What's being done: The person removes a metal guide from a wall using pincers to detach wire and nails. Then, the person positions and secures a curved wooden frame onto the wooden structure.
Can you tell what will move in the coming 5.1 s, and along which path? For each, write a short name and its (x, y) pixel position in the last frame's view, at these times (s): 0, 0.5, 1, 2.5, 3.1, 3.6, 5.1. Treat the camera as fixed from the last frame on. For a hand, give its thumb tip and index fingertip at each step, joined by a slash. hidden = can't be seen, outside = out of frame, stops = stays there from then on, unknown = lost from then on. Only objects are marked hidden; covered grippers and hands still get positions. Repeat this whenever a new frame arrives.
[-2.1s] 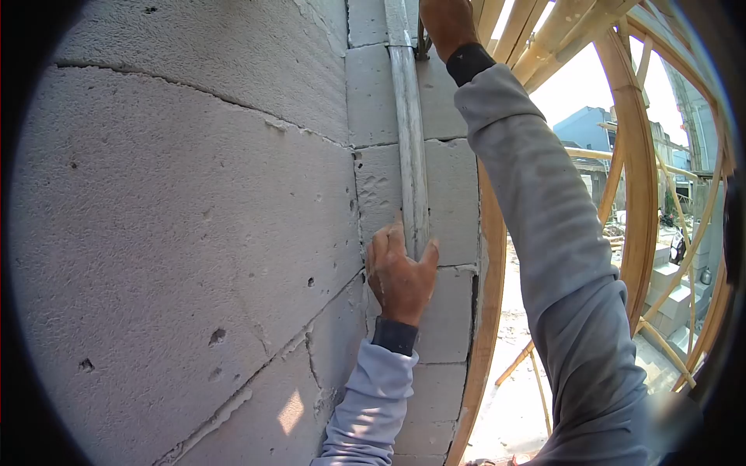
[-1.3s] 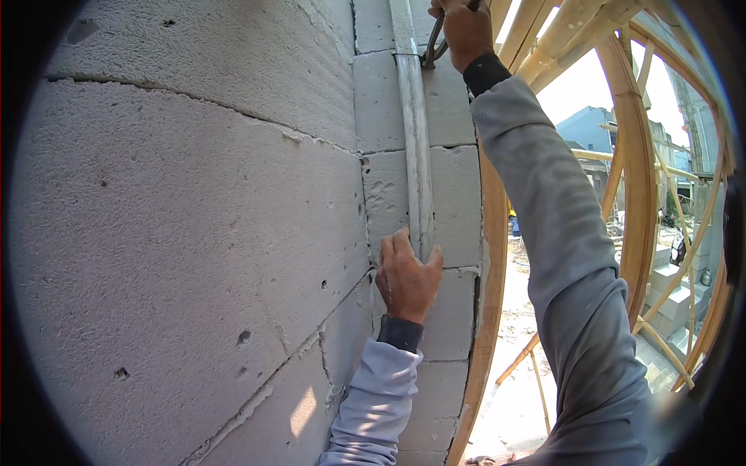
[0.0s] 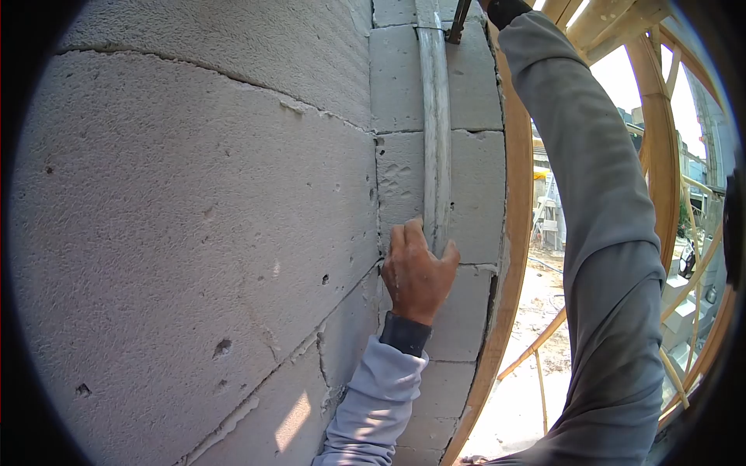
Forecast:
dark metal pincers: (462, 14) (473, 16) (474, 22) (464, 13) (479, 9) (467, 6) (518, 45)

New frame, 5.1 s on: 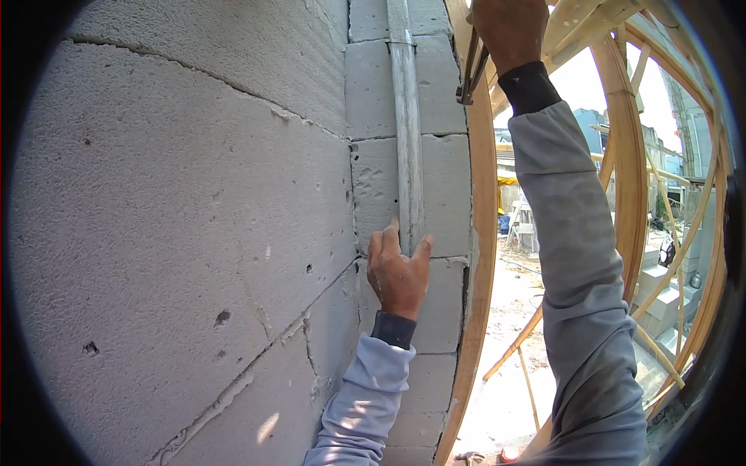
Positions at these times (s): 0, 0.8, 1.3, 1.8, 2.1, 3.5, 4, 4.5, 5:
dark metal pincers: (477, 56) (331, 9) (366, 47) (405, 44) (413, 30) hidden hidden hidden outside
long grey metal guide bar: (406, 91) (408, 120) (406, 107) (408, 104) (407, 98) hidden hidden hidden (407, 149)
right hand: outside (319, 2)/outside outside outside outside unknown

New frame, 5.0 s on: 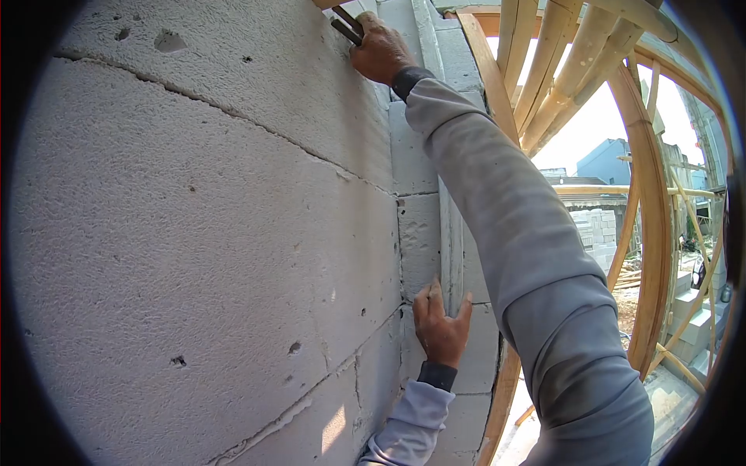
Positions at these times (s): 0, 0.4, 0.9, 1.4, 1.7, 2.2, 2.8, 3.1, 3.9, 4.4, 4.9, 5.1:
dark metal pincers: (354, 31) (386, 14) (367, 21) (379, 67) (426, 92) (369, 89) (422, 117) (469, 104) (638, 275) (608, 319) (588, 388) (577, 420)
long grey metal guide bar: (449, 204) (447, 176) (445, 162) (446, 167) (445, 148) (444, 152) (444, 149) (446, 155) (450, 147) stops
right hand: (356, 44)/(360, 24) (384, 24)/(393, 8) (367, 36)/(371, 20) (379, 71)/(378, 61) (412, 51)/(410, 48) (371, 94)/(367, 90) (385, 65)/(378, 53) (480, 39)/(479, 37) (635, 253)/(632, 241) (603, 306)/(603, 298) (583, 378)/(584, 376) (571, 411)/(573, 406)

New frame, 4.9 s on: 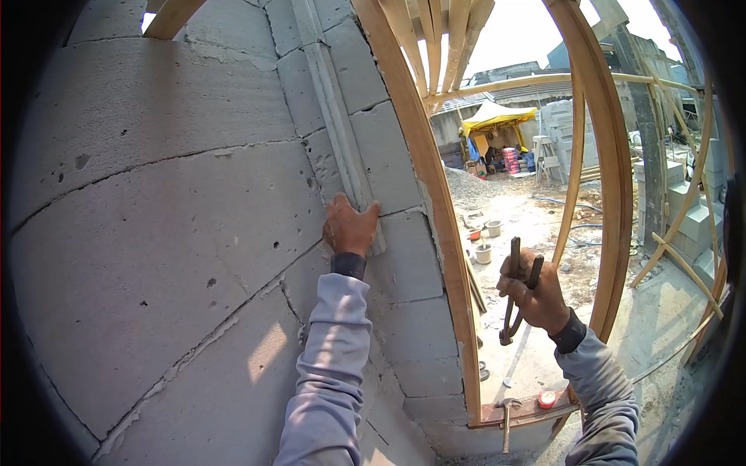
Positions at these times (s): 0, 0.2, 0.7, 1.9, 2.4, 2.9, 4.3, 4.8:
dark metal pincers: (518, 291) (520, 326) (510, 342) (503, 377) (496, 388) (499, 396) (469, 412) (481, 382)
long grey metal guide bar: (328, 87) (326, 85) (328, 90) (330, 90) (331, 95) (361, 110) (343, 241) (366, 274)
left hand: (375, 208)/(346, 212) (372, 209)/(344, 210) (367, 209)/(338, 215) (362, 197)/(333, 214) (360, 195)/(336, 214) (399, 211)/(360, 220) (445, 338)/(425, 335) (435, 394)/(419, 391)
right hand: (508, 280)/(510, 277) (511, 315)/(512, 310) (503, 337)/(503, 332) (502, 381)/(502, 377) (493, 397)/(492, 392) (496, 406)/(498, 401) (462, 420)/(470, 407) (463, 382)/(468, 371)

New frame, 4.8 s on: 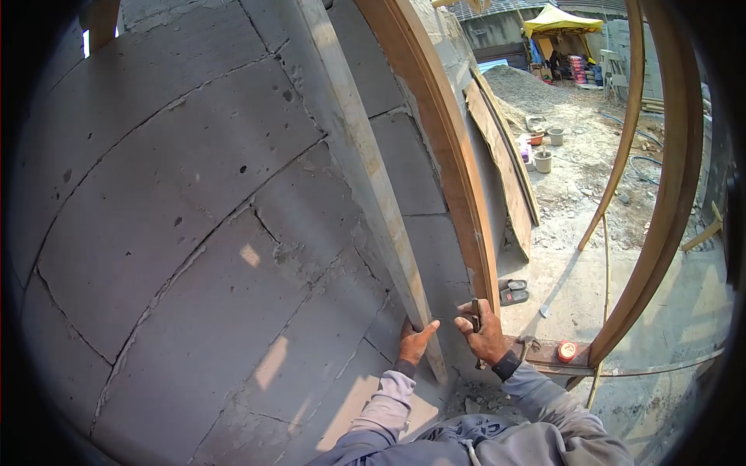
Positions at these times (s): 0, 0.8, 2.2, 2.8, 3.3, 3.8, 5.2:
dark metal pincers: (477, 326) (443, 304) outside hidden hidden hidden hidden
long grey metal guide bar: (375, 181) (421, 211) (568, 370) (628, 241) (600, 175) (585, 178) hidden
left hand: (436, 323)/(424, 314) (464, 369)/(464, 362) (500, 336)/(500, 328) (309, 55)/(313, 65) outside outside unknown
right hand: (456, 321)/(467, 308) (425, 316)/(451, 290) outside (605, 462)/(621, 445) (591, 386)/(600, 376) (576, 362)/(588, 356) unknown

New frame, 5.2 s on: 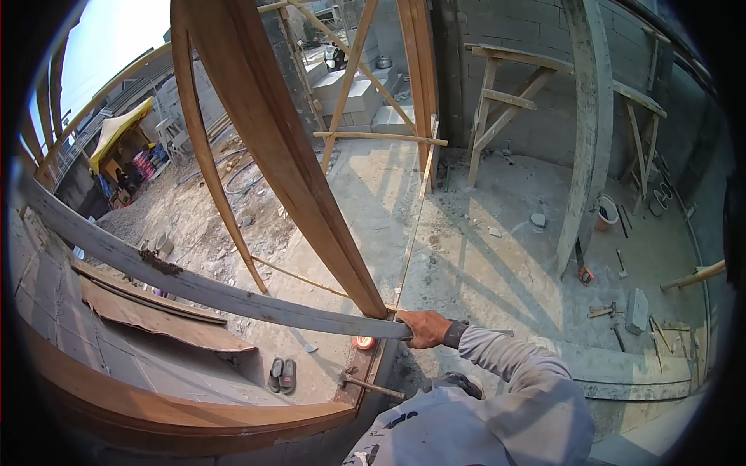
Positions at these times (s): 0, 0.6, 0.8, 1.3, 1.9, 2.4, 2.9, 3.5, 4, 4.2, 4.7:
dark metal pincers: hidden hidden hidden (428, 310) (584, 296) (632, 304) (637, 245) (642, 231) (632, 215) (616, 218) (571, 184)
long grey metal guide bar: hidden (230, 312) (226, 312) (301, 268) (493, 268) (599, 220) (631, 175) (649, 191) (637, 165) (604, 125) (533, 106)
nail with tie wire: hidden hidden hidden hidden (471, 315) (530, 279) (511, 248) (540, 236) (547, 224) (530, 219) (500, 199)

